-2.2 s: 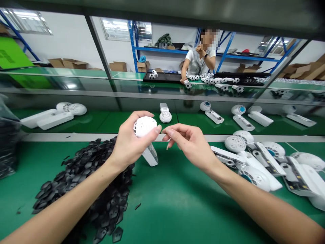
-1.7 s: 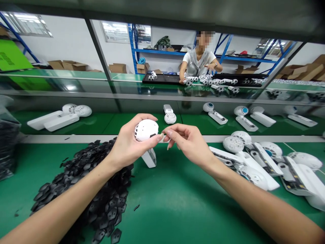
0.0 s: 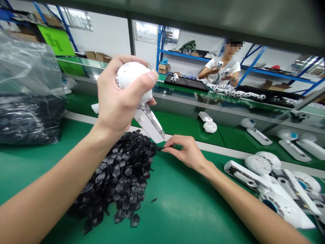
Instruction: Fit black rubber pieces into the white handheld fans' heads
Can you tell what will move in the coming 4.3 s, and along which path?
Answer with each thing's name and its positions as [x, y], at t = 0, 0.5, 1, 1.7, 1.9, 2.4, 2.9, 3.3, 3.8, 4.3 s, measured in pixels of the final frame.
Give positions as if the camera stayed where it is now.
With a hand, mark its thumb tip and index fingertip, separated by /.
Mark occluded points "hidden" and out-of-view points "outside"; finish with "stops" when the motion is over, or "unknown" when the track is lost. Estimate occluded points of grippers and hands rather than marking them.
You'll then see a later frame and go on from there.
white handheld fan: [141, 98] [173, 130] [177, 135] [173, 134] [174, 136] [182, 143] [189, 151] [186, 153] [149, 105] [151, 101]
black pentagonal rubber piece: [160, 148] [192, 170] [208, 161] [208, 135] [209, 135] [201, 140] hidden hidden hidden hidden
left hand: [165, 75]/[149, 70] [193, 123]/[180, 114] [196, 124]/[185, 125] [190, 118]/[181, 123] [188, 115]/[175, 129] [187, 121]/[181, 137] [204, 153]/[195, 144] [202, 152]/[192, 154] [139, 74]/[144, 85] [134, 70]/[146, 78]
right hand: [162, 150]/[164, 152] [202, 170]/[191, 177] [224, 165]/[212, 176] [214, 135]/[203, 134] [210, 134]/[210, 137] [199, 144]/[198, 146] [208, 170]/[206, 166] [200, 168]/[201, 154] [154, 176]/[153, 176] [141, 182]/[142, 181]

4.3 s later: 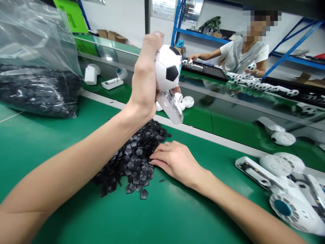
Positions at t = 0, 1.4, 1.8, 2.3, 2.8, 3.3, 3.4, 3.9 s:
white handheld fan: [169, 80] [184, 113] [187, 116] [191, 123] [188, 130] [191, 137] [192, 139] [194, 142]
black pentagonal rubber piece: hidden [213, 191] [218, 190] [227, 200] [215, 119] [207, 125] [203, 125] hidden
left hand: [154, 36]/[167, 48] [189, 87]/[186, 96] [193, 89]/[188, 101] [203, 93]/[193, 107] [193, 101]/[190, 110] [191, 108]/[191, 115] [191, 108]/[192, 116] [197, 106]/[195, 114]
right hand: [150, 162]/[151, 162] [215, 187]/[214, 182] [224, 193]/[221, 196] [246, 214]/[231, 212] [220, 116]/[218, 120] [204, 125]/[209, 128] [199, 126]/[204, 130] [194, 132]/[203, 133]

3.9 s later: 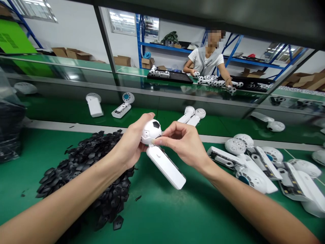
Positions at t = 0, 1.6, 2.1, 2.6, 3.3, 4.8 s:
white handheld fan: [159, 150] hidden hidden hidden [147, 124] [162, 109]
black pentagonal rubber piece: hidden hidden hidden [185, 155] [179, 164] [177, 128]
right hand: [148, 144]/[163, 141] outside/[155, 186] [144, 217]/[138, 169] [183, 157]/[180, 154] [190, 164]/[183, 171] [173, 133]/[180, 134]

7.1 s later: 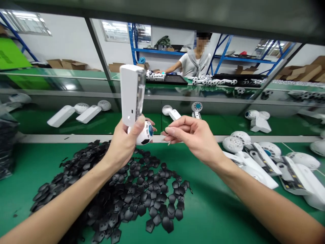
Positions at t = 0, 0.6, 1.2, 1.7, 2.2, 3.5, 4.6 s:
white handheld fan: [136, 108] [166, 123] [176, 133] [157, 112] [159, 118] [207, 121] [207, 121]
white handheld fan: [172, 113] [172, 113] [172, 113] [172, 113] [194, 105] [149, 130] [158, 135]
black pentagonal rubber piece: hidden hidden hidden hidden hidden [165, 142] [159, 131]
left hand: [150, 118]/[146, 120] [160, 131]/[152, 135] [172, 136]/[157, 139] [154, 115]/[147, 118] [160, 107]/[157, 111] [164, 123]/[157, 111] [172, 130]/[157, 120]
right hand: [162, 128]/[167, 132] [147, 144]/[162, 147] [150, 158]/[153, 150] [173, 132]/[175, 125] [184, 108]/[186, 105] [164, 142]/[165, 141] [165, 132]/[161, 137]

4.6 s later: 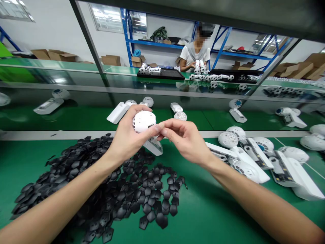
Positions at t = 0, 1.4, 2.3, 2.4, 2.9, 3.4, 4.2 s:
white handheld fan: [147, 130] [144, 128] [157, 155] [156, 157] [158, 159] [154, 159] [147, 128]
left hand: [166, 126]/[150, 114] [161, 123]/[147, 114] [161, 119]/[152, 128] [163, 119]/[152, 132] [165, 126]/[157, 131] [172, 121]/[159, 131] [167, 123]/[159, 118]
right hand: [158, 128]/[155, 133] [181, 173]/[182, 184] [151, 138]/[156, 144] [151, 139]/[156, 145] [142, 149]/[162, 140] [143, 140]/[159, 132] [184, 167]/[179, 175]

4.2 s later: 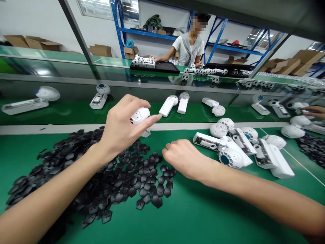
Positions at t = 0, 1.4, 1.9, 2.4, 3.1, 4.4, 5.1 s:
white handheld fan: [141, 119] [127, 142] [138, 121] [138, 121] [137, 121] [140, 91] [135, 86]
black pentagonal rubber piece: hidden hidden hidden [171, 174] [168, 147] [151, 115] [147, 119]
left hand: [159, 113]/[152, 110] [143, 129]/[145, 134] [140, 92]/[142, 114] unknown
right hand: [177, 156]/[173, 164] [130, 155]/[156, 136] [159, 157]/[164, 151] [169, 181]/[172, 173] [162, 153]/[166, 151] [145, 115]/[152, 116] [141, 116]/[151, 123]

